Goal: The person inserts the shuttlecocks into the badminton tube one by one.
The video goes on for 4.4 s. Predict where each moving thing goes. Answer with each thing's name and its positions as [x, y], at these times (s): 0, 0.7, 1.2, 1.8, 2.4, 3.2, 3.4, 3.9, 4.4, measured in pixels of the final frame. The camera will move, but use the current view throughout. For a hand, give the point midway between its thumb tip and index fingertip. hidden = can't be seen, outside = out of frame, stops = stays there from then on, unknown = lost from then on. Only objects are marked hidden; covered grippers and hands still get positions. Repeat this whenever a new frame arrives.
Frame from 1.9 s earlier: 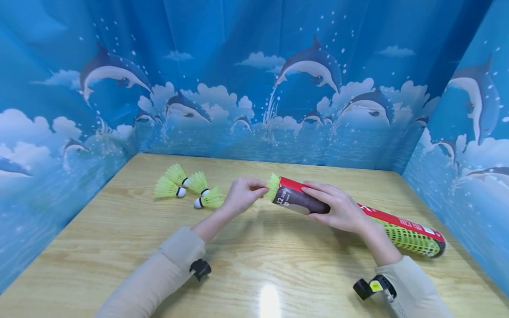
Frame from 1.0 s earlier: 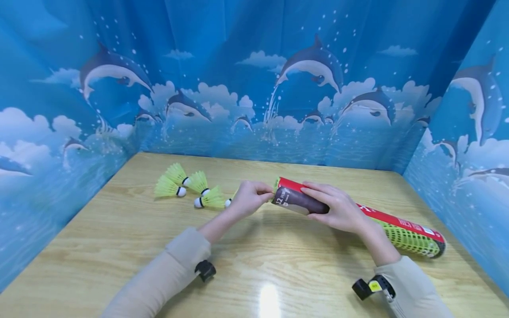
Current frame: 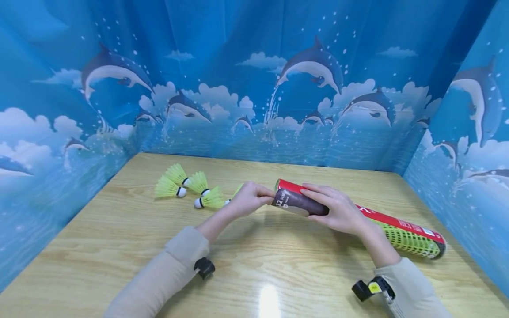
yellow shuttlecock: [210, 200] [210, 200] [210, 200] [210, 200] [210, 207] [208, 213] [206, 214] [206, 211] [222, 198]
left hand: [275, 199] [256, 192] [232, 184] [220, 190] [213, 195] [211, 199] [209, 200] [206, 198] [217, 187]

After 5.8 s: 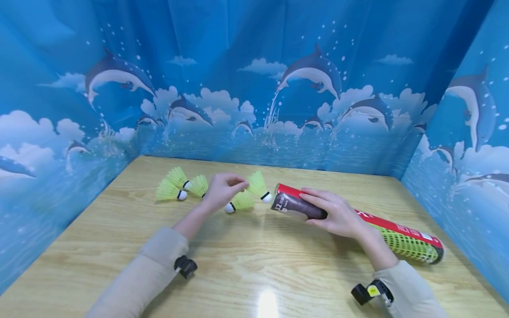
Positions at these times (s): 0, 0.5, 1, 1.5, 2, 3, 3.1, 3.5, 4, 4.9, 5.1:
yellow shuttlecock: [259, 187] [268, 189] [269, 189] [271, 192] [273, 191] [277, 189] [278, 189] hidden hidden hidden hidden
left hand: [247, 185] [257, 189] [258, 192] [263, 196] [266, 197] [273, 200] [274, 200] [276, 200] [275, 204] [247, 194] [236, 191]

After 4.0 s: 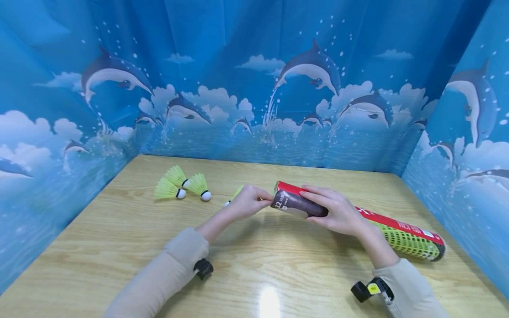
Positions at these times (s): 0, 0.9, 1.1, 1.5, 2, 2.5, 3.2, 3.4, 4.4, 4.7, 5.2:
yellow shuttlecock: [200, 186] [200, 186] [200, 186] [200, 186] [200, 186] [200, 186] [206, 190] [207, 190] [237, 186] [247, 187] [259, 189]
left hand: [273, 202] [245, 193] [234, 189] [211, 180] [195, 173] [192, 177] [196, 185] [199, 187] [228, 185] [239, 188] [251, 189]

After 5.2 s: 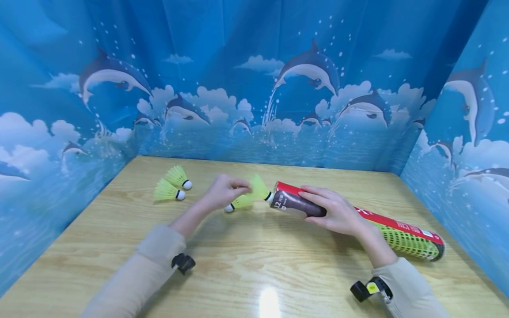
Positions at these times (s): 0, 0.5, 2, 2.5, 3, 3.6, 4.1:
yellow shuttlecock: [261, 190] [268, 190] [272, 190] hidden hidden hidden hidden
left hand: [251, 190] [260, 193] [269, 197] [274, 200] [274, 202] [268, 197] [268, 202]

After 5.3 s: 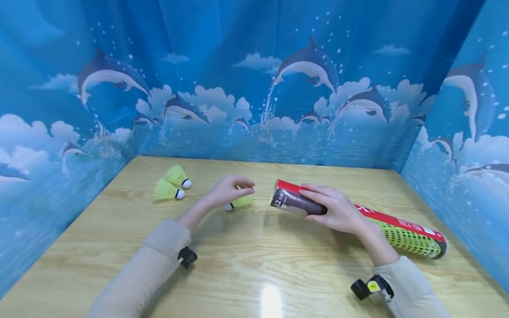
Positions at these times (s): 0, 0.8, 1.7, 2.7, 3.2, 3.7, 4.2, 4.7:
yellow shuttlecock: [239, 202] [236, 200] [220, 205] [237, 188] [256, 187] [266, 187] stops
left hand: [254, 188] [240, 191] [219, 194] [233, 185] [250, 185] [263, 188] [266, 189] [267, 191]

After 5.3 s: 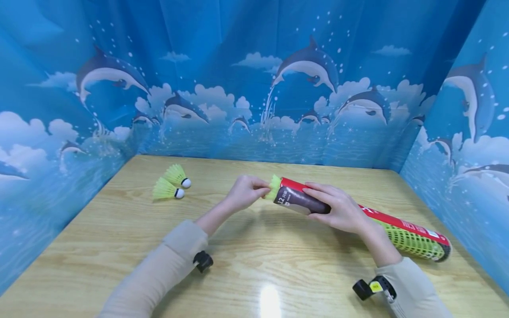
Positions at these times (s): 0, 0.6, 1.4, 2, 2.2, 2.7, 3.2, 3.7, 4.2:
left hand: [270, 191] [274, 193] [276, 197] [265, 191] [254, 187] [219, 177] [186, 173] [158, 173] [156, 181]

